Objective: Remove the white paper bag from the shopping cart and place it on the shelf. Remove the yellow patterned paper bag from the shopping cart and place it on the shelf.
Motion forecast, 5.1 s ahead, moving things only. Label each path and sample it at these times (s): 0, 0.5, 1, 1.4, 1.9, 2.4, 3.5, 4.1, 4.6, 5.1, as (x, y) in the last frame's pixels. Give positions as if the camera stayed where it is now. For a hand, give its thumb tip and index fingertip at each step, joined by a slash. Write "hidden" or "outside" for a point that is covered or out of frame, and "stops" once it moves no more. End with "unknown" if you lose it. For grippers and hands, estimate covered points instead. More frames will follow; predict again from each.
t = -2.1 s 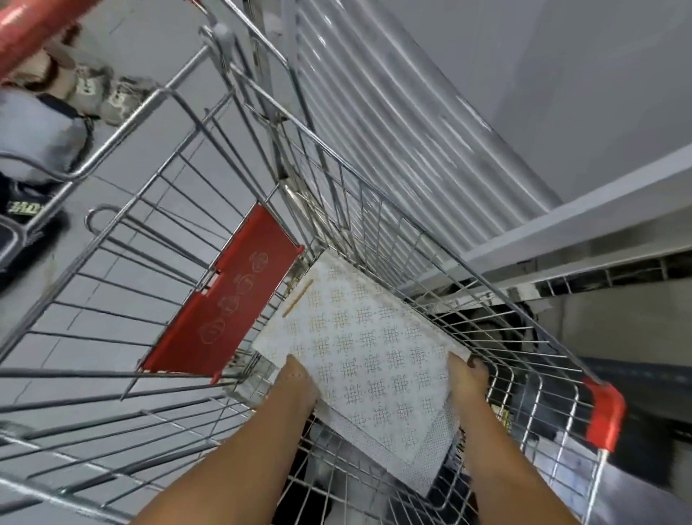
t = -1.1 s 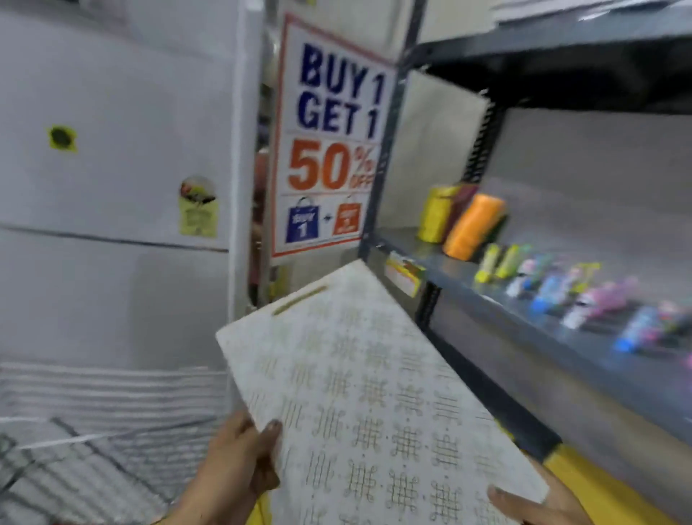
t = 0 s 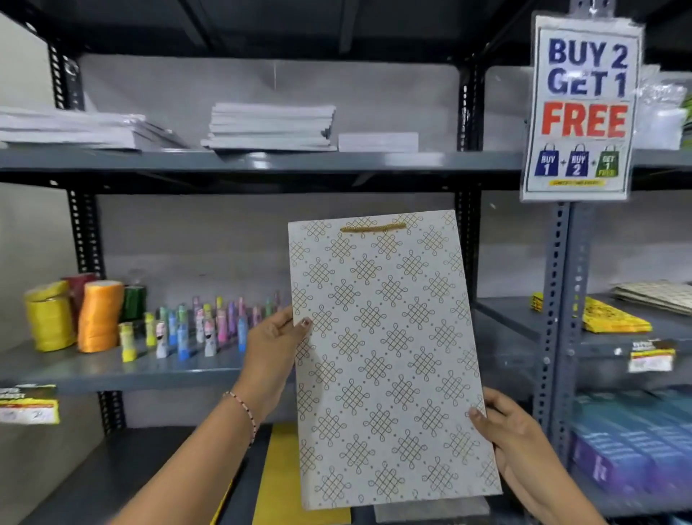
white paper bag with gold pattern: (387, 359) outside (424, 478) (415, 450) (415, 456) (399, 447) stops
yellow floral patterned paper bag: hidden hidden hidden hidden hidden hidden outside outside outside (272, 334)
left hand: (309, 325)/(312, 307) outside (380, 494)/(377, 465) (381, 460)/(380, 459) (374, 468)/(369, 458) (346, 459)/(338, 462) outside outside outside (227, 328)/(230, 321)
right hand: (469, 414)/(461, 393) outside (485, 506)/(478, 491) (463, 463)/(459, 458) (462, 472)/(455, 463) (434, 437)/(438, 421) outside outside outside (309, 352)/(312, 338)

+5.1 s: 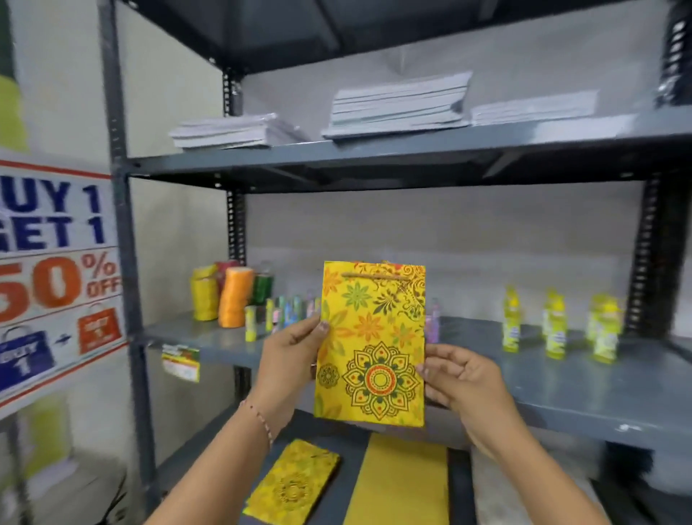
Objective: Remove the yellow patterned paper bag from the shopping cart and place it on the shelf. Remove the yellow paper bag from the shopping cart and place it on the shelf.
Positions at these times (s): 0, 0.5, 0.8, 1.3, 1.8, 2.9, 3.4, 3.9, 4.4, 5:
yellow floral patterned paper bag: (372, 343) (376, 429) outside (295, 465) (290, 475) (288, 477) (290, 470) stops
plain yellow paper bag: outside outside outside outside outside outside outside outside outside (108, 524)
left hand: (327, 327)/(331, 320) (332, 426)/(340, 421) (329, 521)/(333, 517) (261, 484)/(263, 482) (259, 480)/(266, 476) (256, 473)/(259, 480) outside outside outside outside
right hand: (414, 372)/(419, 355) (420, 455)/(422, 438) outside (317, 486)/(321, 481) (298, 498)/(311, 492) (305, 500)/(314, 495) outside outside outside (130, 506)/(142, 476)

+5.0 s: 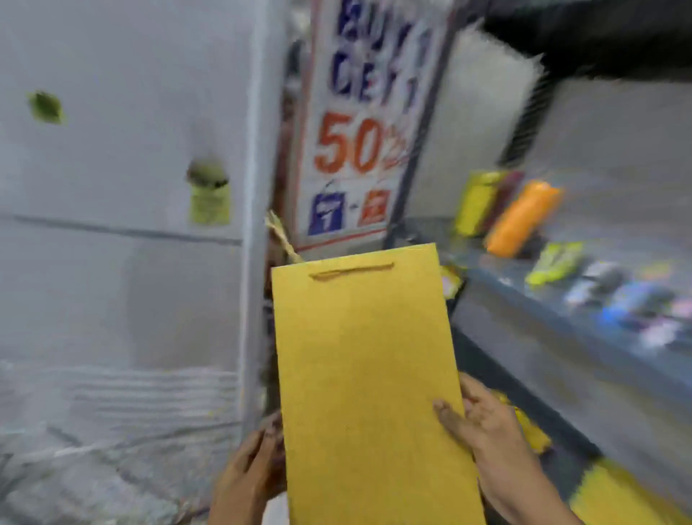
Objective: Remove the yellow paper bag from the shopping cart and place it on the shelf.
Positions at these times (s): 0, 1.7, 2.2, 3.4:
plain yellow paper bag: (373, 395) hidden outside outside

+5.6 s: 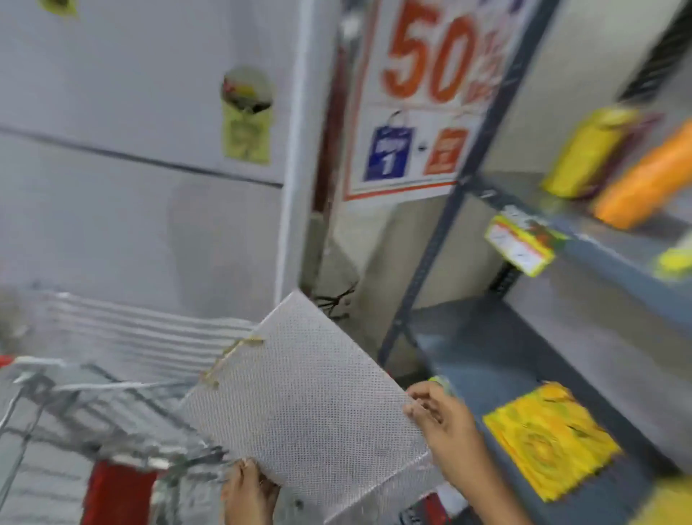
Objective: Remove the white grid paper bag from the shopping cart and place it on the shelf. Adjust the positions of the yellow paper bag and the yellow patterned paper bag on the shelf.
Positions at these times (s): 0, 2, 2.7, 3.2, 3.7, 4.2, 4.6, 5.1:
plain yellow paper bag: (668, 507) (668, 507) (668, 507) (668, 507) (668, 507) (668, 507) (668, 507) outside
white grid paper bag: (314, 411) hidden outside outside outside outside outside outside

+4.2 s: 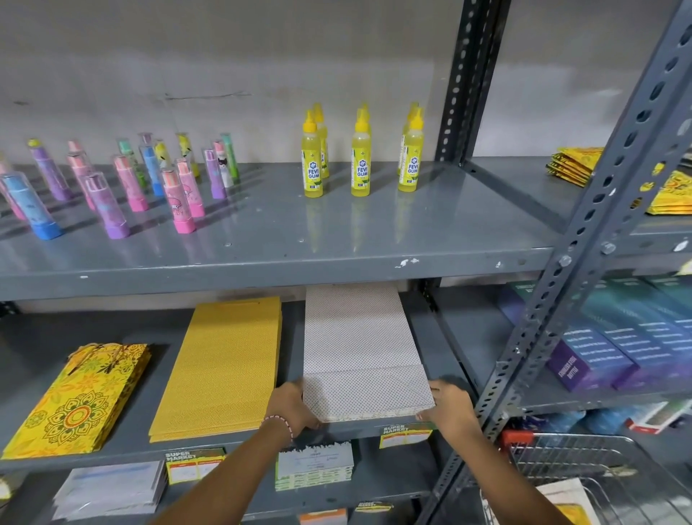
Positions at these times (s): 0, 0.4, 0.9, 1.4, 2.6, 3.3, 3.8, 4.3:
left hand: (323, 430)/(311, 397) (326, 427)/(305, 381) (169, 450)/(145, 400) (164, 446)/(159, 410) (143, 449)/(139, 404) (9, 466)/(30, 419) (9, 470)/(21, 435) (13, 467)/(20, 430)
right hand: (419, 425)/(424, 397) (423, 412)/(424, 393) (249, 436)/(267, 384) (253, 434)/(270, 387) (231, 436)/(236, 388) (75, 454)/(90, 420) stops

